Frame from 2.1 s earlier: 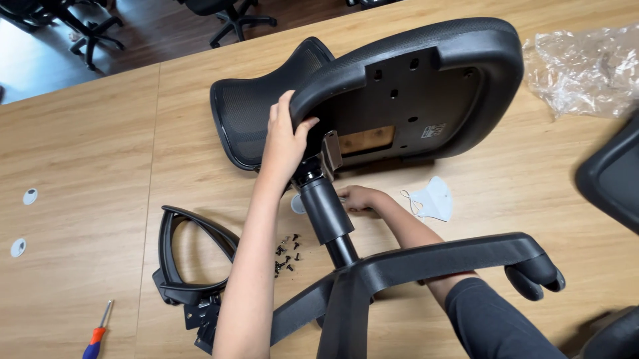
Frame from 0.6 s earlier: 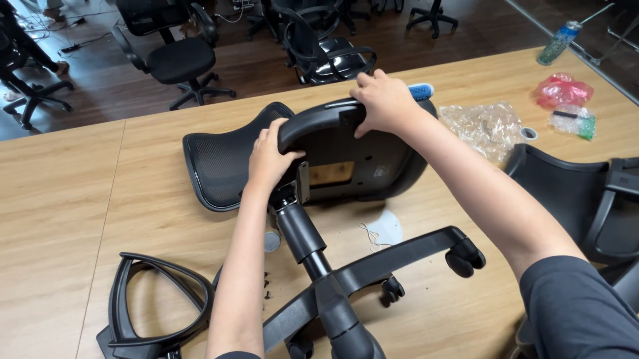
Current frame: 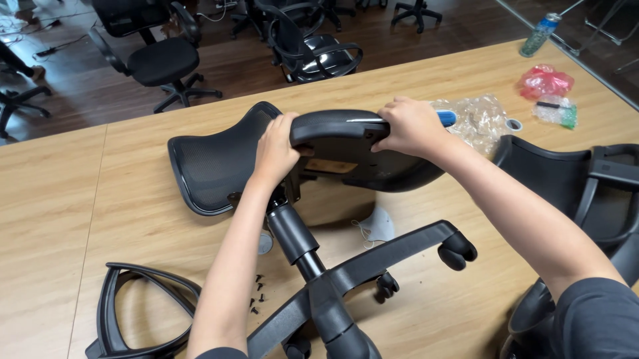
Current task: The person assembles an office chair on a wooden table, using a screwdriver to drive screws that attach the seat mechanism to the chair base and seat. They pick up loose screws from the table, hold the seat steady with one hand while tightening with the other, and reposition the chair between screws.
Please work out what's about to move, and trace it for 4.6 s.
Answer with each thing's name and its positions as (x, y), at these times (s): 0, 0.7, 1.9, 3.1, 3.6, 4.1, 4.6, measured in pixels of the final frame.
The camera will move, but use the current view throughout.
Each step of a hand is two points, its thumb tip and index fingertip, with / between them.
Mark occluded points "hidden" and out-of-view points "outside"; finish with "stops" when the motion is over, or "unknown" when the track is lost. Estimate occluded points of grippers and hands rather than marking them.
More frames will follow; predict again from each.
black padded chair seat: (357, 148) (396, 145) (404, 159) (384, 148) stops
blue-handled screwdriver: (411, 120) (481, 150) (441, 198) (395, 179) (299, 210) (278, 220) (281, 234)
left hand: (290, 144)/(298, 118) (344, 152)/(363, 120) (381, 180)/(374, 171) (418, 227)/(412, 216) outside (219, 264)/(216, 268) (216, 256)/(218, 261)
right hand: (376, 151)/(387, 124) (436, 164)/(450, 144) (428, 198)/(423, 186) (378, 182)/(385, 185) (283, 217)/(299, 219) (255, 240)/(285, 226) (254, 257)/(288, 235)

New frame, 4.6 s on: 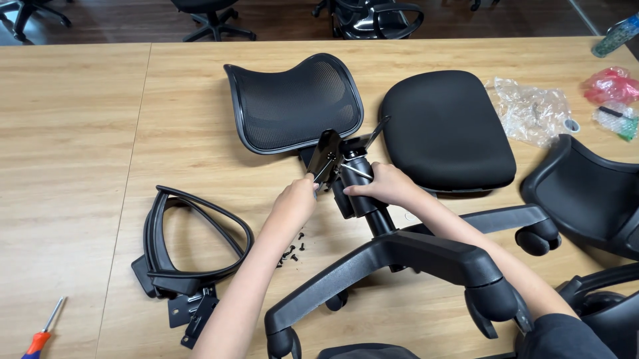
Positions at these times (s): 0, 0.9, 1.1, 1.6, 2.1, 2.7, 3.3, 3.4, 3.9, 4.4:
blue-handled screwdriver: (371, 178) (388, 124) (374, 119) (364, 123) (365, 117) (395, 104) (444, 108) (453, 104) (459, 103) (446, 102)
office chair frame with wheeled base and mesh backrest: (363, 191) (372, 184) (374, 185) (374, 186) (378, 184) (385, 179) (405, 169) (408, 171) (416, 167) (404, 166)
left hand: (315, 185)/(311, 192) (326, 164)/(327, 167) (330, 169)/(326, 172) (293, 162)/(303, 175) (325, 164)/(325, 145) (351, 139)/(350, 157) (429, 108)/(410, 123) (440, 107)/(420, 122) (448, 123)/(441, 122) (299, 128)/(297, 128)
right hand: (347, 194)/(372, 182) (364, 130)/(381, 114) (343, 131)/(351, 122) (339, 130)/(353, 134) (345, 127)/(352, 128) (374, 109)/(376, 113) (424, 100)/(423, 102) (431, 99)/(429, 103) (440, 103)/(438, 108) (426, 98)/(422, 102)

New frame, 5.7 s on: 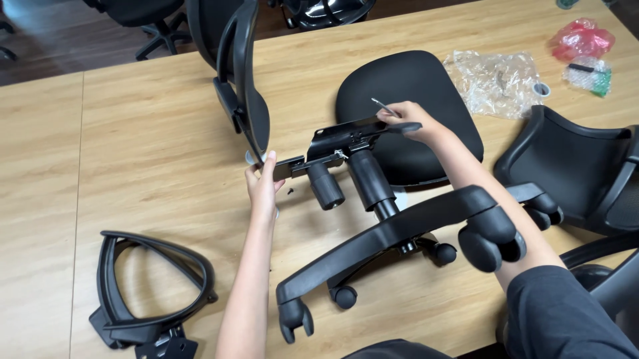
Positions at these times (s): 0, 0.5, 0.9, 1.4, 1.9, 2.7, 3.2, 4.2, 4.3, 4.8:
blue-handled screwdriver: (395, 115) (488, 160) (589, 206) (438, 115) (336, 182) (379, 335) (391, 290) (369, 245) (373, 252) (380, 260)
office chair frame with wheeled base and mesh backrest: (370, 182) (367, 181) (375, 177) (400, 236) (379, 243) (380, 189) (385, 193) (371, 184) (372, 180) (372, 192)
left hand: (271, 154)/(262, 159) (269, 165)/(258, 166) (307, 161)/(292, 150) (423, 212)/(415, 160) (347, 243)/(345, 215) (331, 196)/(326, 207) (352, 263)/(322, 275) (322, 188)/(328, 199) (315, 197)/(326, 204) (287, 256)/(299, 294)
right hand: (378, 115)/(381, 122) (472, 127)/(463, 137) (632, 137)/(600, 182) (392, 76)/(399, 125) (337, 206)/(334, 217) (382, 350)/outside (394, 311)/(386, 313) (374, 258)/(379, 271) (377, 266)/(377, 276) (387, 273)/(380, 279)

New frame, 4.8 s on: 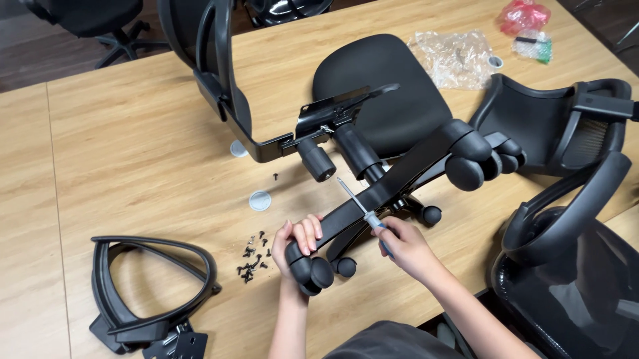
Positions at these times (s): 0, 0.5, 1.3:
blue-handled screwdriver: (371, 218) (401, 211) (415, 243)
office chair frame with wheeled base and mesh backrest: (357, 152) (362, 142) (343, 205)
left hand: (287, 221)/(302, 252) (320, 185)/(352, 225) (360, 257)/(408, 276)
right hand: (379, 228)/(374, 236) (409, 224)/(402, 233) (421, 259)/(418, 264)

